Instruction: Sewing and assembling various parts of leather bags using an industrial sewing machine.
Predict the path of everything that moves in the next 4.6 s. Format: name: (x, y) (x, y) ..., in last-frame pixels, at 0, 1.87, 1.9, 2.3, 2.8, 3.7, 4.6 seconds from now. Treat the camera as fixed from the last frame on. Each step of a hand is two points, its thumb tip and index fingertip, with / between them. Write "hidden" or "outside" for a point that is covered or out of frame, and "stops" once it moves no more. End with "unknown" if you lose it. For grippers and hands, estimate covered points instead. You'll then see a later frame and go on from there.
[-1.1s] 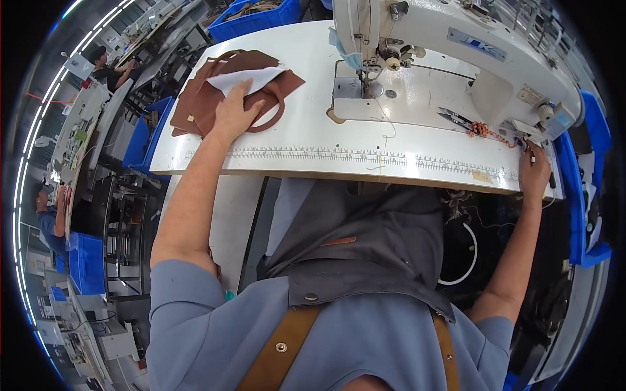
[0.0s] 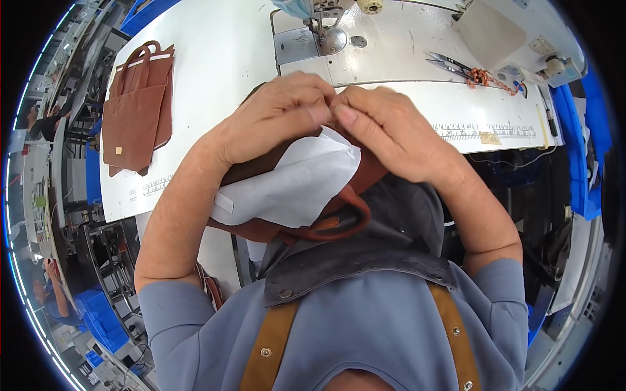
brown leather bag panel with handle and white lining: (293, 181) (262, 211) (262, 212) (274, 225) (279, 244) (326, 158) (335, 154)
left hand: (318, 118)/(318, 110) (255, 181)/(232, 177) (254, 183)/(232, 179) (256, 198)/(242, 204) (255, 217)/(245, 225) (325, 63)/(319, 59) (301, 65)/(318, 50)
right hand: (339, 121)/(344, 117) (304, 192)/(316, 191) (305, 193)/(315, 191) (311, 205)/(322, 204) (311, 223)/(323, 220) (344, 69)/(346, 62) (353, 73)/(344, 69)

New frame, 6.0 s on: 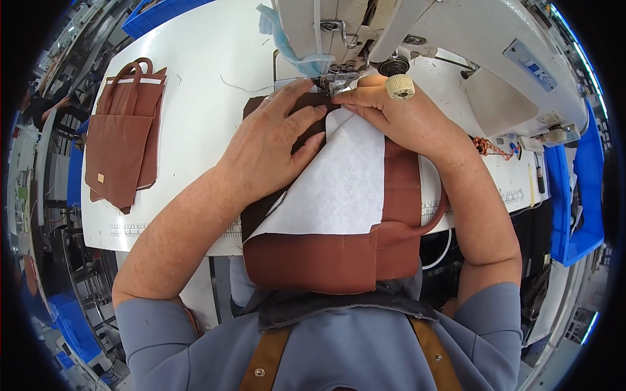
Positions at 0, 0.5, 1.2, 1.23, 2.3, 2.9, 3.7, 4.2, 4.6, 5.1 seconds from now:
brown leather bag panel with handle and white lining: (331, 197) (329, 197) (320, 188) (320, 188) (254, 139) (249, 117) (252, 117) (250, 106) stops
left hand: (314, 132)/(322, 104) (317, 134)/(322, 107) (312, 125)/(317, 102) (312, 125)/(318, 101) (306, 161)/(321, 118) (295, 132)/(320, 107) (312, 125)/(316, 119) (314, 109)/(316, 105) (312, 105)/(315, 98) (310, 102)/(314, 97)
right hand: (349, 108)/(338, 98) (352, 107)/(341, 98) (352, 101)/(347, 98) (352, 101)/(347, 98) (351, 130)/(341, 114) (350, 123)/(342, 104) (345, 125)/(345, 119) (346, 122)/(338, 107) (364, 93)/(364, 93) (392, 53)/(368, 77)

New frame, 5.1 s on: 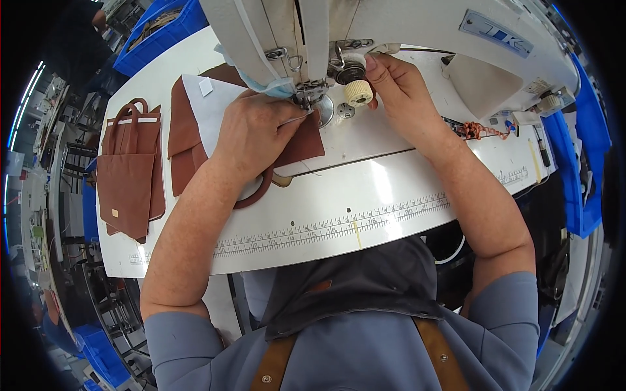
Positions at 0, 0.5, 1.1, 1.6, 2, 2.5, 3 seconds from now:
brown leather bag panel with handle and white lining: (241, 129) (240, 136) (240, 176) (126, 176) (142, 299) (155, 250) (272, 227)
left hand: (295, 118)/(298, 112) (295, 130)/(298, 121) (306, 165)/(301, 159) unknown
right hand: (357, 57)/(343, 84) (356, 58)/(347, 90) (354, 69)/(344, 95) (337, 108)/(345, 125) (281, 280)/(253, 271) (224, 301)/(199, 296) (299, 150)/(288, 149)

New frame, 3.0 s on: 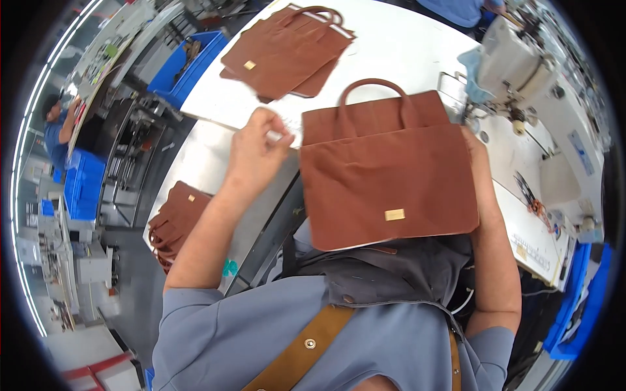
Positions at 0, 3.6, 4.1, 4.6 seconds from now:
brown leather bag panel with gold clasp: (182, 217) (198, 217) (199, 224) (205, 216)
left hand: (305, 141)/(293, 137) (182, 207)/(185, 205) (187, 212)/(196, 198) (167, 212)/(149, 207)

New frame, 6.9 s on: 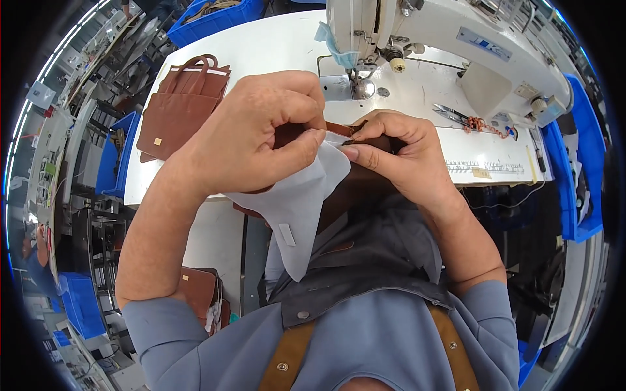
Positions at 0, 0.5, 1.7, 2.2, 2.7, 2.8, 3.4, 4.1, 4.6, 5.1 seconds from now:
brown leather bag panel with handle and white lining: (313, 186) (328, 187) (318, 191) (325, 192) (326, 190) (326, 190) (325, 191) (307, 175) (298, 163) (298, 151)
left hand: (310, 142)/(300, 138) (311, 151)/(293, 150) (296, 154)/(292, 149) (300, 156)/(293, 153) (295, 158)/(291, 154) (296, 158)/(293, 154) (303, 156)/(304, 150) (287, 125)/(283, 122) (336, 120)/(339, 111) (332, 140)/(332, 127)
right hand: (344, 155)/(351, 151) (345, 162)/(363, 166) (338, 167)/(357, 158) (341, 165)/(353, 149) (343, 165)/(358, 159) (343, 165)/(358, 160) (344, 157)/(351, 155) (326, 134)/(326, 125) (349, 149)/(347, 136) (357, 159)/(349, 138)

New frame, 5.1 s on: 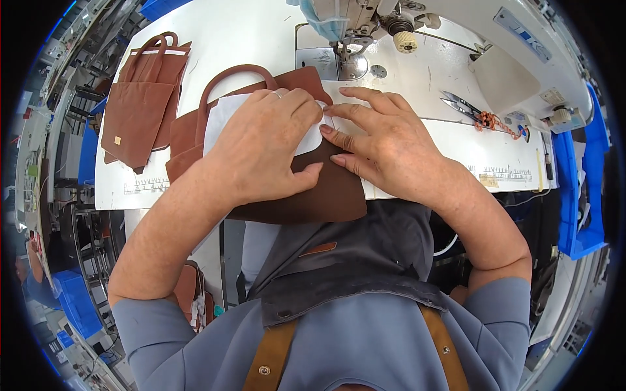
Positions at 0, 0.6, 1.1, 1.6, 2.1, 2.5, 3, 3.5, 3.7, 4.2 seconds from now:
brown leather bag panel with handle and white lining: (266, 152) (267, 152) (281, 123) (281, 109) (278, 104) (280, 102) (283, 102) (280, 102) (280, 101) (278, 75)
left hand: (310, 136)/(309, 121) (299, 122)/(312, 107) (316, 81)/(331, 71) (320, 68)/(330, 59) (319, 66)/(330, 57) (323, 72)/(333, 58) (325, 69)/(331, 56) (323, 92)/(332, 72) (334, 109)/(338, 87) (323, 83)/(333, 64)
right hand: (341, 159)/(332, 132) (339, 162)/(330, 132) (352, 125)/(344, 96) (348, 113)/(343, 85) (347, 107)/(342, 80) (348, 109)/(342, 82) (350, 105)/(346, 79) (358, 109)/(354, 88) (358, 106)/(353, 87) (353, 90)/(352, 68)

